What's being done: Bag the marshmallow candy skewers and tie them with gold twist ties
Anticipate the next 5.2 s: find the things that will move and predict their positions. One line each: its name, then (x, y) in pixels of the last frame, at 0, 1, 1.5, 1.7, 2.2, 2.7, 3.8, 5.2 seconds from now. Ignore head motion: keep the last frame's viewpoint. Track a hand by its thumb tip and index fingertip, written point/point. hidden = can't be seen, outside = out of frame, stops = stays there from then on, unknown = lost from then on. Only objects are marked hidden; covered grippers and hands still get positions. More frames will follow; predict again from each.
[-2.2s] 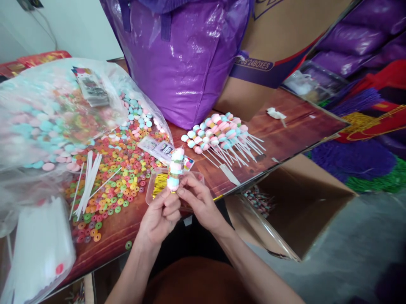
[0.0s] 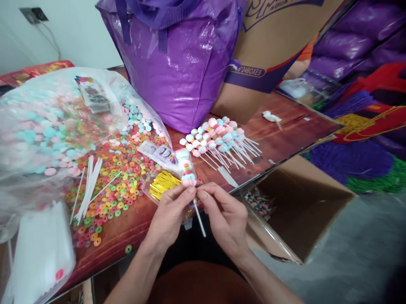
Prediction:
clear tray of gold twist ties: (165, 187) (165, 187) (176, 189) (177, 192) (161, 191) (137, 170) (130, 167) (130, 167)
clear printed candy bag: hidden (167, 157) (168, 157) (168, 158) (149, 133) (140, 170) (180, 178) (178, 168)
left hand: (197, 187)/(198, 189) (178, 161)/(172, 160) (177, 160)/(172, 161) (176, 158)/(175, 162) (152, 136)/(144, 142) (132, 170)/(129, 176) (188, 172)/(184, 174) (173, 163)/(170, 167)
right hand: (202, 190)/(195, 197) (264, 193)/(258, 193) (196, 193)/(196, 178) (204, 193)/(203, 178) (189, 186)/(188, 179) (157, 169)/(162, 163) (199, 176)/(199, 184) (249, 202)/(244, 203)

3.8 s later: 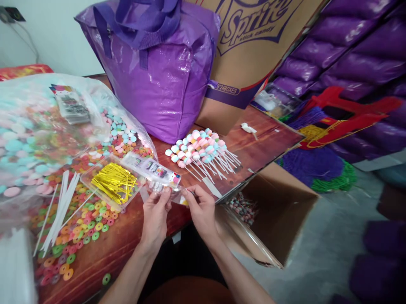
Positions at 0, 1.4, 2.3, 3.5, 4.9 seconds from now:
clear printed candy bag: (164, 193) (162, 182) (176, 184) (168, 181) (106, 179)
marshmallow skewer: hidden (207, 192) (189, 193) (164, 179) (106, 179)
left hand: (172, 187)/(168, 188) (158, 177)/(155, 180) (179, 181)/(178, 183) (182, 191)/(185, 185) (109, 200)/(114, 200)
right hand: (183, 190)/(184, 197) (231, 215)/(226, 217) (213, 212)/(208, 216) (191, 199)/(188, 207) (127, 198)/(128, 203)

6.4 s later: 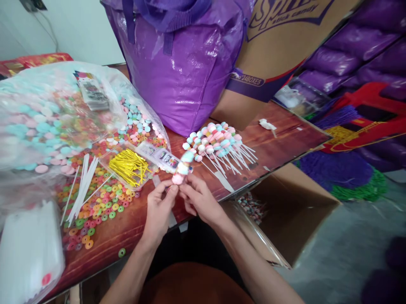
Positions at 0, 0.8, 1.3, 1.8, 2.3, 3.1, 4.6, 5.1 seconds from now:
clear printed candy bag: (183, 167) (172, 192) (209, 184) hidden hidden hidden hidden hidden
marshmallow skewer: (183, 168) (172, 192) (210, 185) hidden hidden hidden hidden hidden
gold twist tie: (175, 187) (189, 189) (213, 206) hidden hidden hidden hidden hidden
clear printed candy bag: hidden hidden hidden (168, 162) (180, 170) (172, 202) (173, 181) (174, 178)
left hand: (180, 186)/(178, 183) (169, 175)/(188, 186) (216, 203)/(215, 203) (181, 169)/(184, 172) (185, 180)/(181, 182) (170, 199)/(171, 207) (170, 179)/(164, 180) (165, 171)/(164, 173)
right hand: (178, 182)/(180, 187) (194, 187)/(191, 193) (213, 210)/(208, 222) (249, 204)/(244, 200) (193, 177)/(195, 186) (199, 184)/(198, 182) (197, 175)/(202, 191) (231, 153)/(228, 154)

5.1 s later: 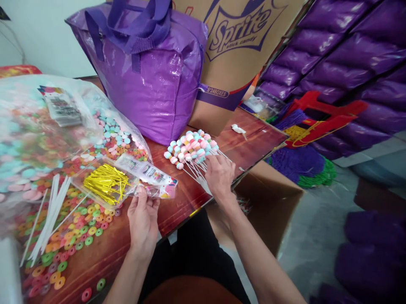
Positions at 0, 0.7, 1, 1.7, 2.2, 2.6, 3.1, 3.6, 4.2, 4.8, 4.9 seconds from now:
clear printed candy bag: (154, 191) (160, 186) (159, 189) (167, 190) (165, 193) (166, 191) (170, 195) (169, 191) (164, 188) (149, 188) (133, 192)
marshmallow skewer: hidden (201, 194) (198, 203) (184, 199) (177, 201) (172, 198) (172, 197) (170, 192) (164, 188) (149, 188) (133, 192)
left hand: (144, 184)/(144, 186) (153, 183)/(153, 185) (158, 184)/(158, 185) (163, 187)/(162, 186) (169, 188)/(166, 188) (165, 186)/(166, 188) (172, 188)/(172, 189) (178, 192)/(179, 194) (175, 193)/(183, 197) (162, 206)/(169, 212) (146, 207)/(149, 218)
right hand: (208, 159)/(206, 160) (227, 207)/(220, 208) (228, 213)/(220, 214) (207, 215)/(200, 217) (198, 219)/(192, 224) (189, 214)/(184, 215) (187, 213)/(178, 211) (183, 204)/(183, 214) (185, 212)/(184, 225) (165, 203)/(169, 222) (152, 209)/(156, 229)

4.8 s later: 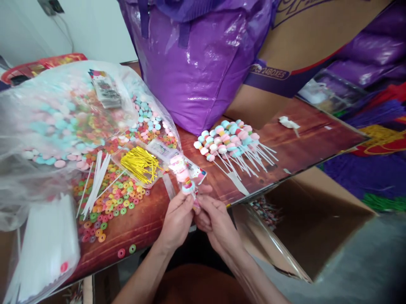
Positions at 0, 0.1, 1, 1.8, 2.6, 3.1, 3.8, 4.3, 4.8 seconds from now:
clear printed candy bag: (182, 175) (166, 176) (124, 166) (118, 163) (118, 162) (150, 160) (194, 171) (205, 171) (198, 168)
marshmallow skewer: (182, 175) (166, 176) (125, 167) (118, 164) (118, 163) (150, 161) (194, 171) (205, 172) (198, 169)
gold twist tie: hidden hidden hidden hidden hidden (154, 179) (188, 193) (192, 191) (196, 187)
left hand: (196, 195)/(202, 202) (180, 193)/(182, 203) (134, 180)/(134, 194) (127, 180)/(132, 186) (127, 181)/(123, 182) (153, 179)/(149, 185) (191, 192)/(182, 193) (200, 192)/(198, 188) (199, 189)/(194, 188)
right hand: (197, 192)/(199, 211) (184, 195)/(186, 215) (155, 160)/(153, 157) (154, 157)/(151, 158) (157, 155)/(149, 154) (167, 179)/(168, 184) (192, 190)/(194, 195) (200, 188)/(195, 190) (202, 190)/(193, 191)

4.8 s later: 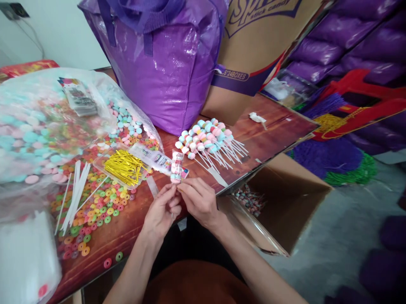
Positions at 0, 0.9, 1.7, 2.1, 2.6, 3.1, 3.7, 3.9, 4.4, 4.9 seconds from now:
clear printed candy bag: (176, 167) (226, 186) hidden hidden hidden hidden hidden hidden hidden hidden
marshmallow skewer: (176, 168) (226, 187) hidden hidden hidden hidden hidden hidden hidden hidden
gold twist tie: (176, 185) (228, 208) hidden hidden hidden hidden hidden hidden hidden hidden
clear printed candy bag: hidden hidden (173, 168) (174, 173) (174, 179) (171, 177) stops
marshmallow skewer: hidden hidden hidden hidden hidden hidden (210, 172) (212, 181) (211, 188) (210, 189)
left hand: (178, 187)/(175, 187) (208, 192)/(207, 187) (182, 183)/(178, 184) (178, 176)/(172, 173) (173, 175)/(169, 177) (163, 170)/(161, 173) (161, 169)/(163, 173) (165, 168)/(165, 173) (166, 170)/(164, 175) (168, 170)/(165, 174)
right hand: (182, 188)/(174, 189) (230, 210)/(226, 214) (187, 176)/(190, 183) (186, 182)/(188, 187) (192, 177)/(200, 192) (214, 149)/(214, 151) (232, 188)/(228, 190) (238, 196)/(232, 199) (240, 204)/(234, 203) (238, 206)/(233, 205)

